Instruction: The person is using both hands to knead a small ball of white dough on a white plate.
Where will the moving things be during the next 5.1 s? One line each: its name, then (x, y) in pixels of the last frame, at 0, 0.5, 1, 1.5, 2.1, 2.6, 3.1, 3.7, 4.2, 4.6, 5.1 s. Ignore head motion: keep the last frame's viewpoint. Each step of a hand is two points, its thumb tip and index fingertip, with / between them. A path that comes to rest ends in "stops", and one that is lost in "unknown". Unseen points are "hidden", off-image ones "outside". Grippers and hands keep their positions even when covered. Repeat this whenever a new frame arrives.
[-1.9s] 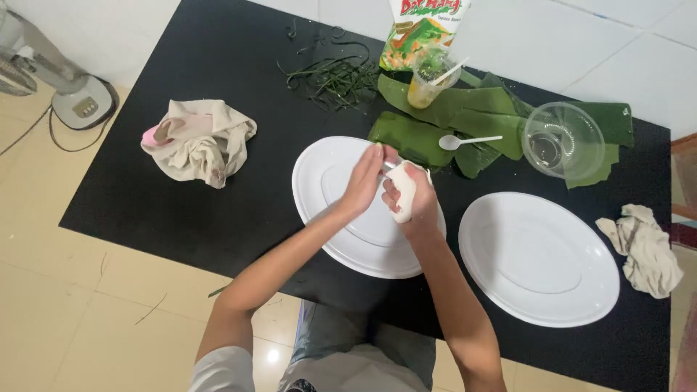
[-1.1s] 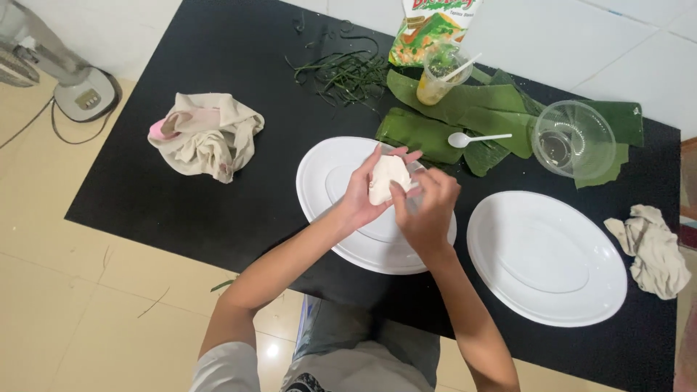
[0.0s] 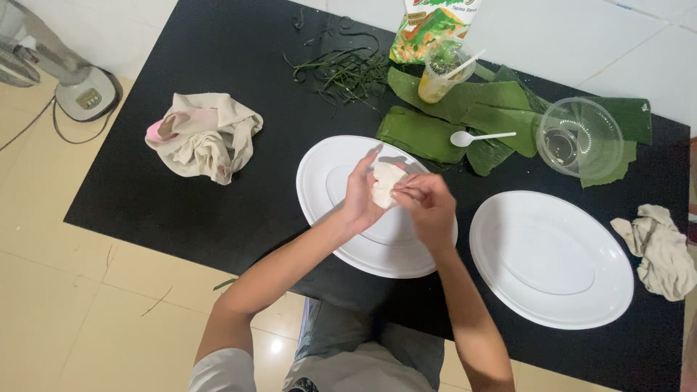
ball of white dough: (387, 184) (384, 179) (393, 186) (393, 186) (389, 195) (393, 206) (397, 217) (362, 179) (355, 167) (363, 166) (367, 166)
left hand: (377, 152)/(402, 166) (367, 143)/(399, 154) (385, 149)/(414, 168) (383, 155)/(410, 168) (385, 164)/(394, 199) (360, 146)/(422, 168) (373, 157)/(405, 156) (372, 143)/(368, 157) (338, 132)/(364, 147) (343, 137)/(371, 145) (342, 133)/(374, 141)
right hand: (394, 192)/(407, 185) (378, 209)/(377, 181) (408, 188)/(407, 194) (398, 186)/(405, 188) (404, 204)/(428, 191) (394, 190)/(394, 176) (452, 168)/(436, 186) (443, 179)/(439, 183) (397, 245)/(390, 222) (430, 249)/(416, 229) (456, 249)/(409, 233)

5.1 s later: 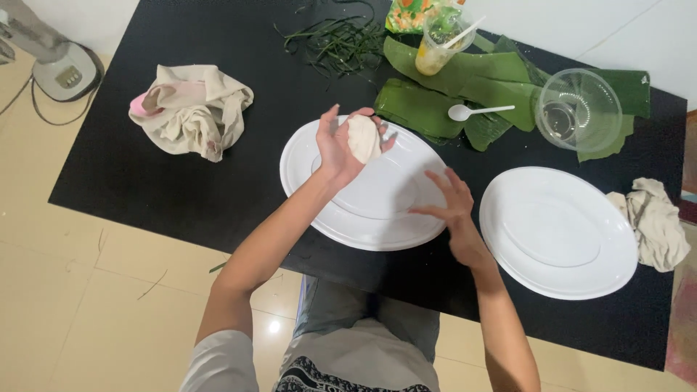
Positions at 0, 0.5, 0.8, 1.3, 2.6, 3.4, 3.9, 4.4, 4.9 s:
ball of white dough: (363, 138) (386, 171) (374, 143) (390, 139) (378, 164) (384, 161) (383, 158) (435, 167) (373, 158)
left hand: (337, 104)/(370, 112) (393, 132)/(396, 143) (383, 104)/(390, 132) (380, 111)/(396, 107) (382, 125)/(385, 160) (341, 131)/(390, 147) (351, 118)/(411, 148) (355, 129)/(423, 144) (377, 134)/(383, 134)
right hand: (454, 220)/(406, 207) (374, 216)/(386, 150) (446, 180)/(411, 133) (393, 188)/(406, 149) (353, 189)/(381, 138) (394, 158)/(400, 169) (372, 172)/(375, 131) (465, 134)/(440, 161) (398, 151)/(392, 138)

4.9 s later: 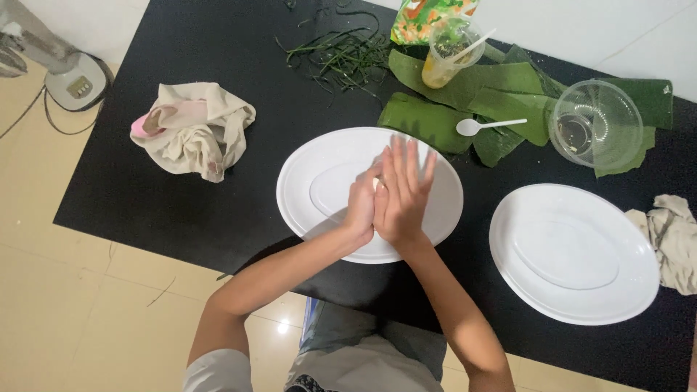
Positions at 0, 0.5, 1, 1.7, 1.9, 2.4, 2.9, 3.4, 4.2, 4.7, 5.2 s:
ball of white dough: (378, 184) (368, 167) (417, 193) (382, 184) (376, 199) (387, 174) (392, 180) (396, 187) (402, 186) (419, 174) (475, 218)
white oval plate: (370, 195) (370, 195) (370, 195) (370, 195) (370, 195) (370, 195) (370, 195) (370, 195) (370, 195) (370, 195) (382, 215)
left hand: (382, 158)/(389, 156) (338, 123)/(375, 150) (332, 166)/(392, 118) (372, 146)/(403, 160) (388, 153)/(389, 171) (329, 168)/(391, 123) (407, 181)/(404, 165) (389, 159)/(382, 193) (404, 189)/(394, 200) (362, 142)/(422, 173) (339, 167)/(311, 166)
right hand: (403, 180)/(397, 164) (474, 153)/(439, 148) (456, 155)/(420, 171) (400, 215)/(390, 147) (389, 199)/(426, 133) (382, 181)/(386, 148) (399, 180)/(394, 200) (397, 176)/(398, 200) (428, 171)/(409, 180) (408, 169)/(417, 147) (502, 186)/(471, 189)

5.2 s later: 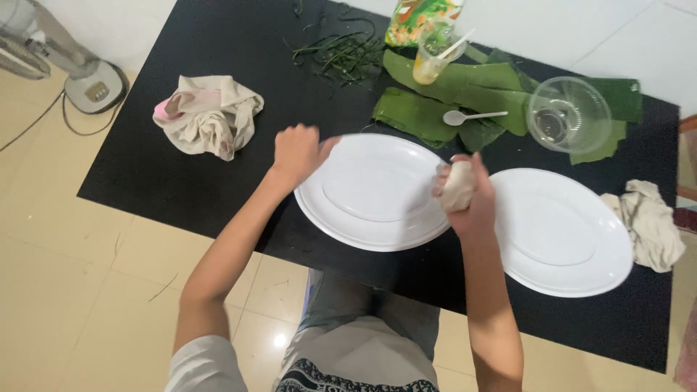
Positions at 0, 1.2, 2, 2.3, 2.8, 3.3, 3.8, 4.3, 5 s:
ball of white dough: (457, 185) (363, 154) (390, 197) (386, 194) (392, 200) (387, 184) (391, 181) (396, 179) (389, 165)
white oval plate: (376, 192) (383, 201) (391, 195) (393, 196) (392, 196) (403, 182) (404, 176) stops
left hand: (338, 145)/(312, 146) (356, 139)/(350, 150) (357, 139)/(351, 150) (360, 138)/(351, 152) (358, 136)/(353, 150) (356, 136)/(349, 150) (358, 132)/(349, 149) (356, 126)/(348, 144) (355, 126)/(348, 144)
right hand: (479, 155)/(453, 159) (359, 156)/(355, 135) (443, 155)/(410, 139) (378, 207)/(388, 180) (396, 217)/(408, 197) (366, 191)/(383, 169) (367, 160)/(371, 136) (369, 145)/(383, 143) (398, 157)/(402, 130)

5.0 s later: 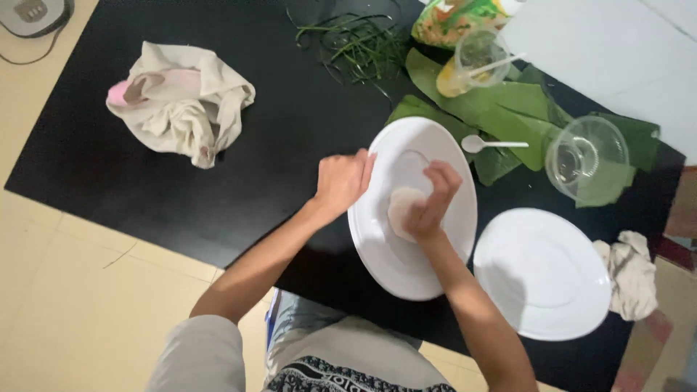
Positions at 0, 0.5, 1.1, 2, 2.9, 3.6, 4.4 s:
ball of white dough: (405, 211) (407, 242) (409, 244) (410, 232) (400, 238) (427, 204) (417, 208)
white oval plate: (413, 208) (415, 222) (413, 223) (415, 215) (414, 226) (434, 201) (434, 198)
right hand: (418, 209)/(425, 169) (394, 219)/(385, 198) (406, 209)/(419, 221) (470, 227)/(442, 189) (405, 257)/(416, 235) (434, 202)/(441, 181) (414, 168)/(431, 186)

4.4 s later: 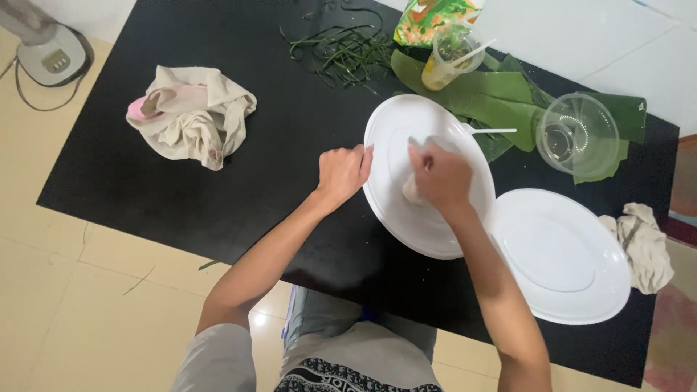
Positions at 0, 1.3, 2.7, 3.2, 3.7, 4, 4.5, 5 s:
ball of white dough: (414, 189) (418, 215) (402, 178) (405, 189) (408, 203) (415, 212) (411, 225) (417, 215)
white oval plate: (428, 176) (424, 195) (421, 196) (420, 193) (413, 215) stops
left hand: (369, 149)/(357, 168) (371, 155)/(356, 173) (369, 155)/(354, 170) (369, 156)/(355, 170) (374, 163)/(358, 178) stops
right hand: (406, 151)/(424, 167) (414, 228)/(423, 199) (381, 138)/(399, 153) (391, 156)/(409, 137) (421, 183)/(393, 180) (439, 193)/(410, 199) (375, 192)/(389, 156) (458, 174)/(425, 166)

